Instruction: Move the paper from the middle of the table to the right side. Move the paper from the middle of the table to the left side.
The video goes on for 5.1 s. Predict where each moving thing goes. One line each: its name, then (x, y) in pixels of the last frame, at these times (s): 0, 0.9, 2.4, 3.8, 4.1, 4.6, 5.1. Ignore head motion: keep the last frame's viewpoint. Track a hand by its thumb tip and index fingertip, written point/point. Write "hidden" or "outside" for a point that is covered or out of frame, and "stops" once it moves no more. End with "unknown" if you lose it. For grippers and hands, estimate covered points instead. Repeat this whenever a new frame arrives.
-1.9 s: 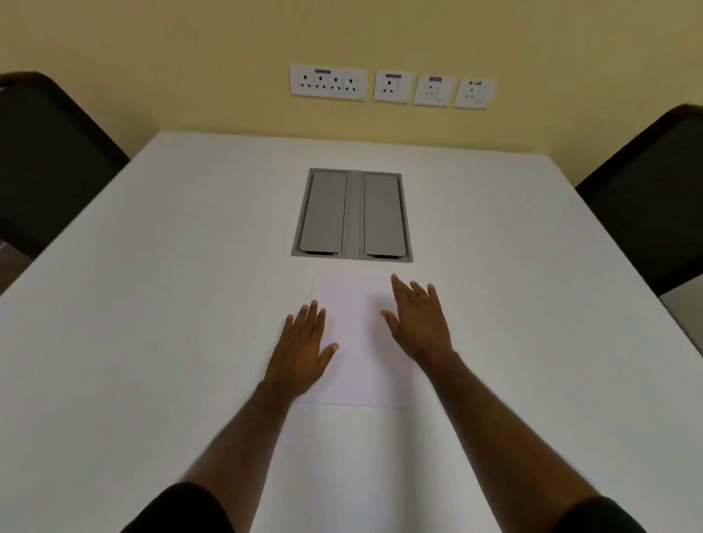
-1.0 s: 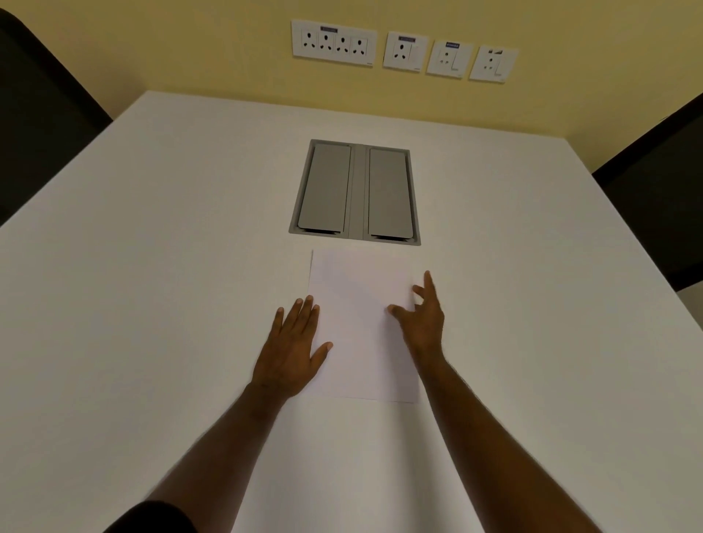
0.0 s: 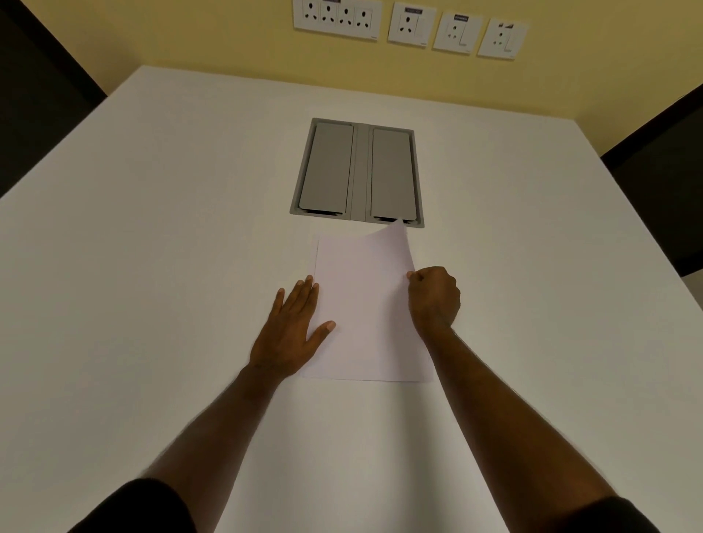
white paper sheet: (366, 308) outside outside hidden hidden hidden hidden
white paper sheet: hidden (362, 310) (362, 310) (362, 310) (358, 305) (329, 323) outside
left hand: (329, 321)/(314, 283) (464, 427)/(462, 378) (407, 523)/(378, 439) (331, 334)/(305, 301) (329, 335)/(304, 300) (303, 311)/(294, 292) (57, 532)/(82, 517)
right hand: (415, 272)/(413, 287) outside outside (381, 268)/(393, 240) (376, 267)/(390, 231) (367, 270)/(372, 263) (83, 441)/(73, 434)

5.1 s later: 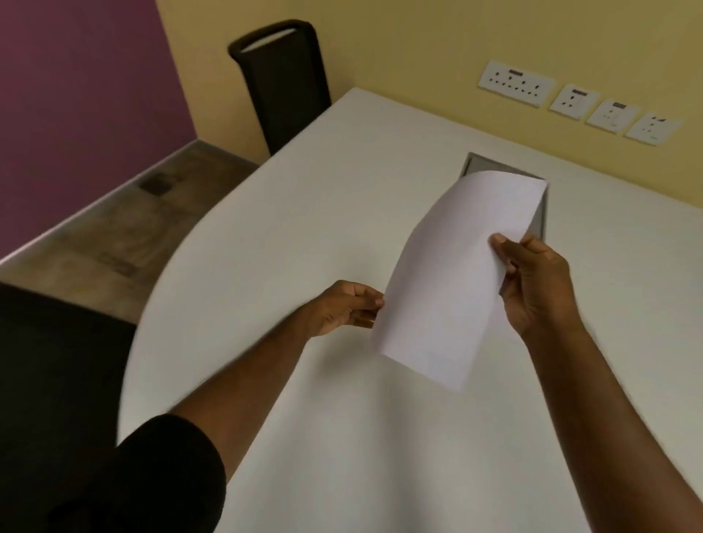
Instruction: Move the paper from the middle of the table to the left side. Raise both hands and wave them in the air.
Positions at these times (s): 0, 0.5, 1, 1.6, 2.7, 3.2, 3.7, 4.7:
white paper sheet: (453, 275) (289, 362) (271, 396) (275, 387) (292, 367) stops
left hand: (380, 304)/(384, 305) (227, 335)/(227, 333) (245, 371)/(237, 342) (255, 358)/(248, 331) (472, 153)/(467, 89) unknown
right hand: (492, 241)/(496, 236) (354, 376)/(356, 381) (326, 404)/(326, 409) (327, 403)/(327, 413) (612, 153)/(658, 117) unknown

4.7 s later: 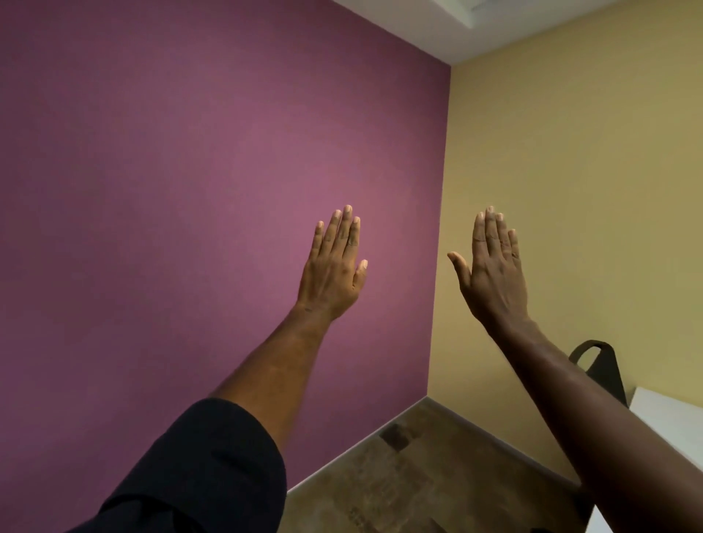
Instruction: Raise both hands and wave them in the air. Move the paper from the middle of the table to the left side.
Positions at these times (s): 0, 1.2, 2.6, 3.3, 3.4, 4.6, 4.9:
left hand: (361, 261)/(352, 220) (499, 224)/(498, 206) outside outside outside outside outside
right hand: (454, 252)/(486, 217) (535, 224)/(560, 206) outside outside outside outside outside

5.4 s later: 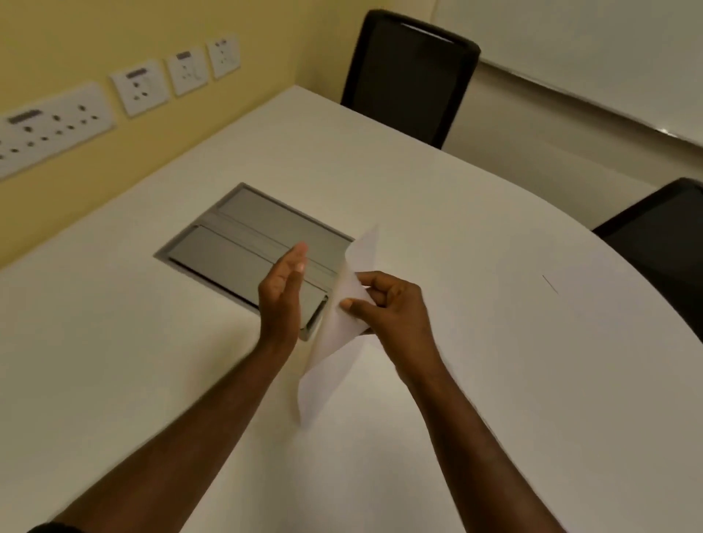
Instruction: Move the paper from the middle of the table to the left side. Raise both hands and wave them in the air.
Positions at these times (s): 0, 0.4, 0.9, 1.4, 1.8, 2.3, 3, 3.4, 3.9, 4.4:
white paper sheet: (335, 330) (48, 424) (82, 415) (113, 443) (86, 473) (85, 476) (85, 476) hidden hidden hidden
left hand: (303, 267)/(304, 247) (10, 291)/(72, 265) (99, 450)/(84, 378) (98, 501)/(83, 434) (61, 500)/(49, 449) (50, 502)/(33, 446) (109, 140)/(64, 1) unknown
right hand: (346, 302)/(350, 278) (90, 348)/(85, 322) (184, 368)/(185, 349) (196, 393)/(196, 380) (176, 411)/(184, 385) (181, 395)/(201, 365) (190, 106)/(266, 3) unknown

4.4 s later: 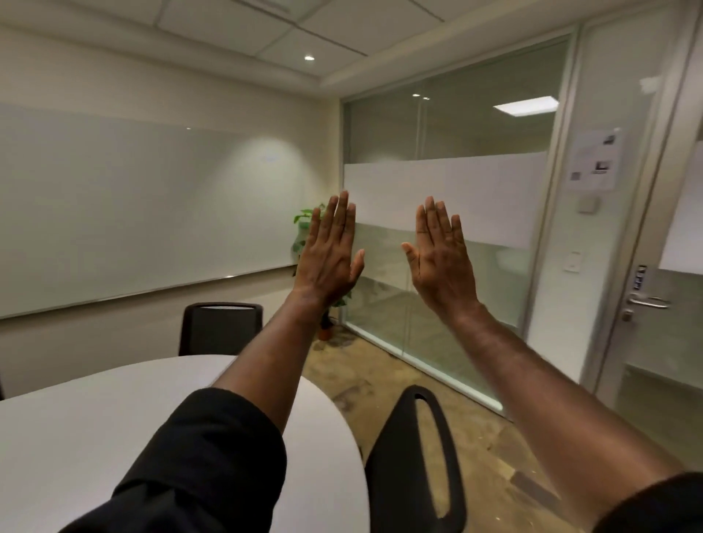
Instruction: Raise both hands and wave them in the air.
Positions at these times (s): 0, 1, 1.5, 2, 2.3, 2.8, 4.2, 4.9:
left hand: (361, 251)/(347, 206) (460, 236)/(453, 204) (421, 220)/(412, 198) (381, 214)/(373, 198) (359, 205)/(351, 192) (300, 201)/(293, 190) (126, 208)/(112, 198) (19, 216)/(1, 205)
right hand: (409, 243)/(425, 209) (497, 244)/(509, 216) (451, 213)/(459, 195) (401, 208)/(404, 194) (373, 204)/(374, 191) (313, 203)/(313, 193) (138, 204)/(132, 195) (29, 210)/(16, 199)

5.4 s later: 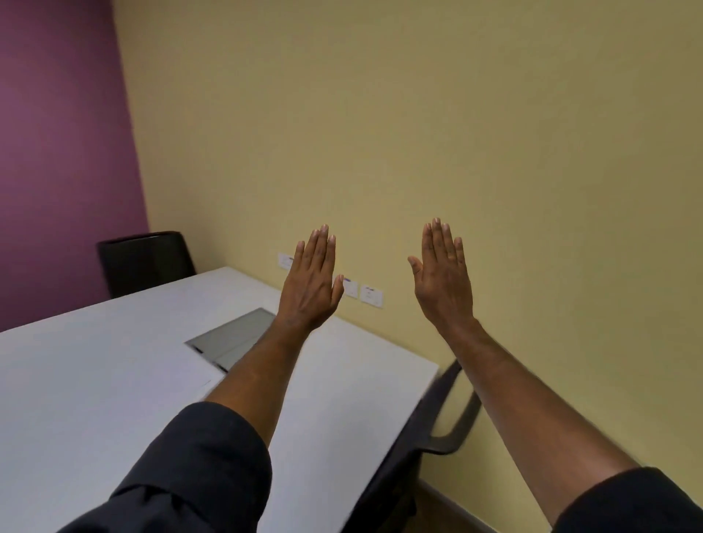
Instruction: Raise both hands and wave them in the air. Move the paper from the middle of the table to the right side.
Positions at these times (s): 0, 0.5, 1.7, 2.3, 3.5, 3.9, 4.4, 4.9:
white paper sheet: hidden hidden (160, 378) (160, 378) (186, 335) (292, 318) (341, 368) (334, 389)
left hand: (338, 276)/(329, 241) (244, 265)/(229, 239) (135, 372)/(113, 372) (133, 407)/(110, 402) (152, 319)/(155, 330) (257, 312)/(256, 315) (312, 368)/(307, 378) (310, 388)/(307, 396)
right hand: (415, 258)/(431, 232) (303, 246)/(310, 228) (184, 336)/(185, 335) (169, 363)/(172, 354) (196, 305)/(197, 306) (293, 285)/(292, 284) (335, 342)/(346, 337) (331, 365)/(341, 367)

